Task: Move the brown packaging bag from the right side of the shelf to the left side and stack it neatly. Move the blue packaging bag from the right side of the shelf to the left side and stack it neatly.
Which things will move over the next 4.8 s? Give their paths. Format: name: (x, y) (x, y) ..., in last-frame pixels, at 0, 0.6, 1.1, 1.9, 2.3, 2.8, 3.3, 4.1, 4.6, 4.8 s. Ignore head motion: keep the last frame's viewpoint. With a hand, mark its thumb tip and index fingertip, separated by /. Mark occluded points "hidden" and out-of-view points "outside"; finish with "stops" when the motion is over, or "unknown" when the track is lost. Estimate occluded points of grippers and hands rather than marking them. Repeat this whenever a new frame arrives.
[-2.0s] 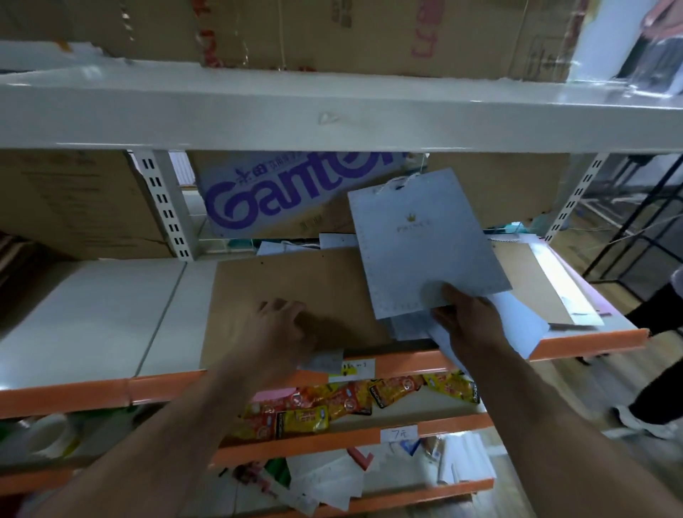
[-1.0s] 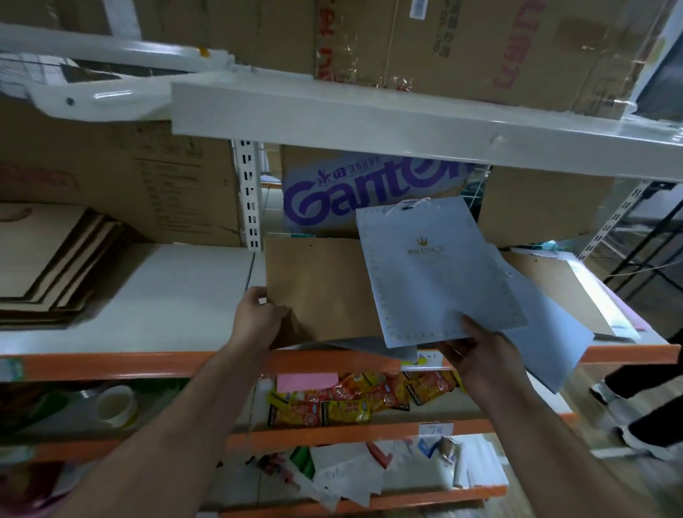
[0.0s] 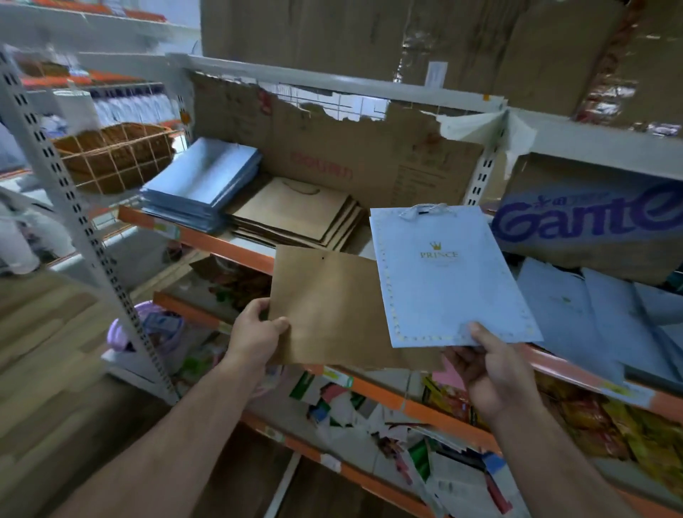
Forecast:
brown paper bag: (341, 308) (266, 249) (278, 210) (316, 218) stops
blue paper gift bag: (448, 276) (348, 234) (336, 212) (307, 204) (240, 171) (209, 164) (201, 167) stops
left hand: (284, 315)/(279, 300) (214, 250)/(214, 240) (245, 202)/(244, 195) (238, 184)/(246, 183) (172, 166)/(182, 160) (145, 165)/(152, 156) (154, 173)/(162, 163) (162, 186)/(172, 175) (217, 213)/(232, 198) (255, 248)/(275, 232)
right hand: (468, 326)/(468, 313) (343, 264)/(347, 252) (334, 231)/(338, 223) (294, 222)/(301, 214) (220, 191)/(221, 184) (183, 176)/(183, 181) (183, 188)/(177, 192) (182, 207)/(182, 210) (233, 246)/(249, 244) (272, 284)/(291, 278)

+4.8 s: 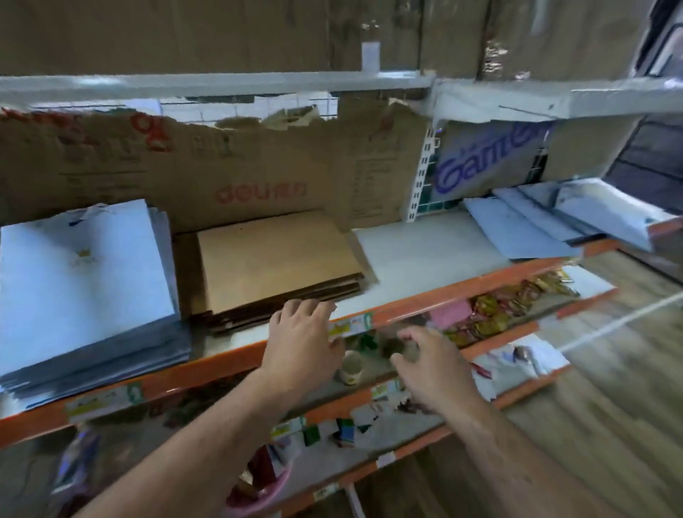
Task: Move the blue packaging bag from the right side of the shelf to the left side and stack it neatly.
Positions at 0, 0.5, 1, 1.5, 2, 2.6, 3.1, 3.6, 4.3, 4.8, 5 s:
blue paper gift bag: (608, 214) (608, 214) (608, 214) (608, 214) (608, 214) (602, 219) (599, 218) (604, 195) (579, 232) (471, 279) (399, 284)
blue paper gift bag: (555, 199) (555, 199) (555, 199) (555, 199) (555, 199) (555, 199) (542, 204) (544, 210) (495, 274) (393, 357) (329, 365)
left hand: (345, 329)/(339, 297) (560, 331)/(543, 303) (618, 281)/(604, 262) (612, 232)/(593, 222) (604, 222)/(576, 221) (593, 221)/(581, 225) (585, 230)/(573, 230) (584, 230)/(579, 222) (572, 314)/(558, 309) (485, 426)/(464, 423) (406, 431)/(390, 426)
right hand: (393, 352)/(395, 333) (613, 350)/(603, 332) (662, 307)/(658, 297) (651, 242)/(647, 237) (630, 226)/(629, 210) (619, 225)/(624, 218) (617, 221)/(626, 223) (633, 209)/(627, 210) (610, 239)/(611, 237) (512, 277)/(517, 277) (446, 279)/(442, 280)

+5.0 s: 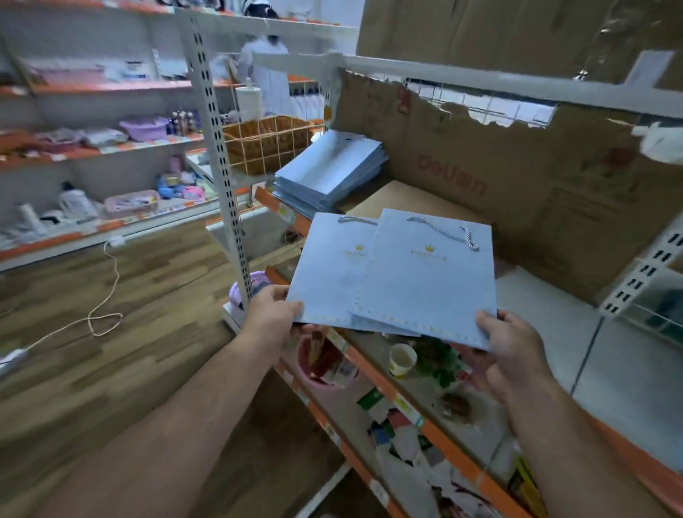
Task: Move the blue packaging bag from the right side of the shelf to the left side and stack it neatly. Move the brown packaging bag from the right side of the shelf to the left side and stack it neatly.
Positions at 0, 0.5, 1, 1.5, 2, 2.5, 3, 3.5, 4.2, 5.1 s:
blue paper gift bag: (429, 276) (388, 188) (366, 173) (364, 172) (360, 173) (345, 168) (322, 152) (326, 156) (339, 171) (339, 171)
blue paper gift bag: (339, 272) (321, 195) (331, 172) (338, 174) (335, 175) (335, 175) hidden hidden hidden hidden
left hand: (301, 308)/(301, 298) (284, 208)/(283, 199) (288, 166)/(287, 155) (303, 181)/(311, 160) (294, 185)/(304, 155) (272, 205)/(286, 186) (274, 205)/(283, 188) (278, 209)/(286, 184) (277, 208)/(285, 182) (269, 202)/(270, 192)
right hand: (473, 313)/(471, 311) (418, 210)/(417, 208) (377, 192)/(375, 190) (368, 190)/(365, 188) (365, 194)/(362, 190) (344, 189)/(341, 185) (320, 167)/(324, 167) (309, 158)/(331, 147) (310, 169)/(338, 167) (293, 171)/(321, 162)

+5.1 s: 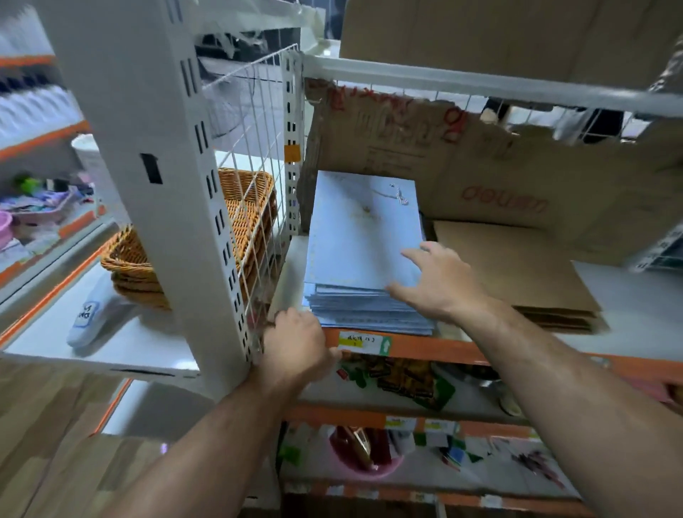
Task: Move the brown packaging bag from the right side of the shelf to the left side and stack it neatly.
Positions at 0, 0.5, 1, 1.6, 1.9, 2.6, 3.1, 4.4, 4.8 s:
left hand: (342, 346)/(308, 324) (485, 372)/(461, 323) outside outside outside outside outside outside outside
right hand: (388, 283)/(402, 248) (523, 362)/(534, 325) outside outside outside outside outside outside outside

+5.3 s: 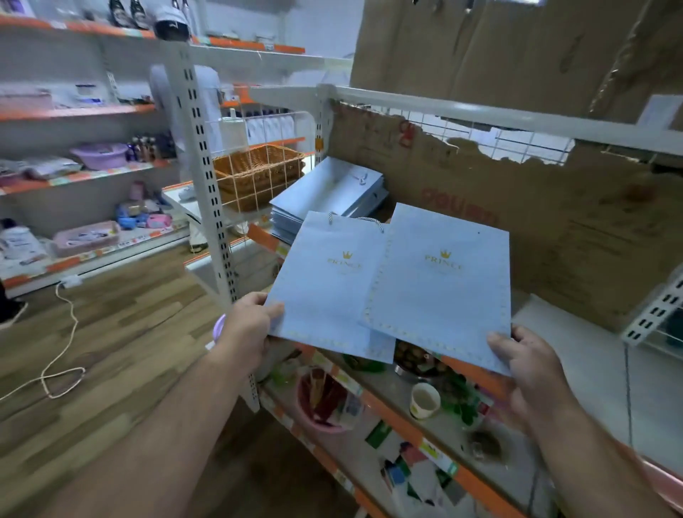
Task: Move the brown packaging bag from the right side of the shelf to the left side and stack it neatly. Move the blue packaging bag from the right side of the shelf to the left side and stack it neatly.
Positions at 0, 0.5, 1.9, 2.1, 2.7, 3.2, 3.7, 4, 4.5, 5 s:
blue paper gift bag: (333, 283) (308, 213) (255, 142) (255, 142) hidden hidden hidden hidden hidden hidden
blue paper gift bag: (443, 283) (394, 223) (353, 194) (338, 186) (325, 189) (325, 188) (325, 188) (325, 188) (325, 188) hidden
left hand: (281, 305)/(283, 305) (264, 232)/(266, 230) (293, 208)/(288, 177) (276, 231)/(280, 206) (281, 227)/(282, 220) (281, 229)/(281, 220) (280, 233)/(273, 228) (283, 244)/(278, 227) (365, 347)/(374, 308) outside/(572, 461)
right hand: (486, 334)/(482, 325) (419, 254)/(415, 248) (355, 218)/(355, 215) (341, 206)/(341, 204) (321, 201)/(346, 192) (303, 200)/(326, 190) (320, 224)/(345, 217) (329, 265)/(358, 258) (406, 423)/(460, 411) outside

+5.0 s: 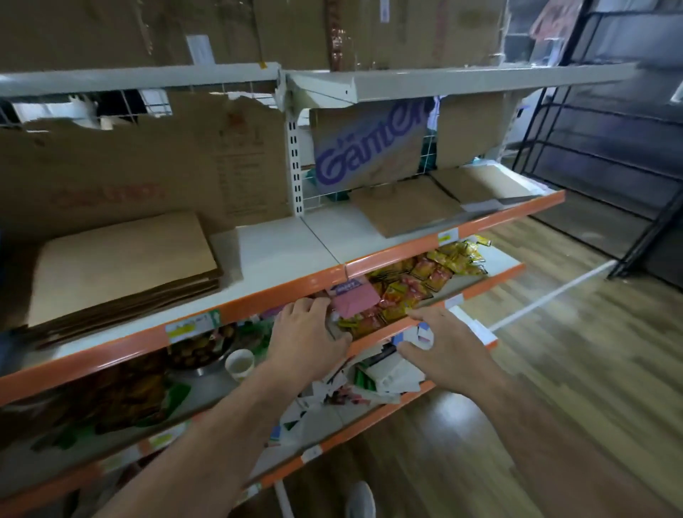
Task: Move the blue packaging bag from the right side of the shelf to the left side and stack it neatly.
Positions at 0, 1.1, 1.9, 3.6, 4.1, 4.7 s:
brown paper bag with handle: (406, 205) (406, 205) (406, 205) (376, 206) (361, 269) (246, 334)
brown paper bag: (478, 184) (478, 184) (482, 179) (456, 178) (431, 224) (344, 258)
left hand: (349, 330)/(328, 294) (433, 215)/(416, 208) (452, 210)/(435, 211) (390, 208)/(382, 204) (388, 275)/(380, 267) (263, 355)/(253, 346)
right hand: (397, 342)/(405, 311) (463, 214)/(463, 211) (499, 175)/(496, 182) (476, 186)/(474, 190) (467, 230)/(457, 232) (381, 266)/(369, 263)

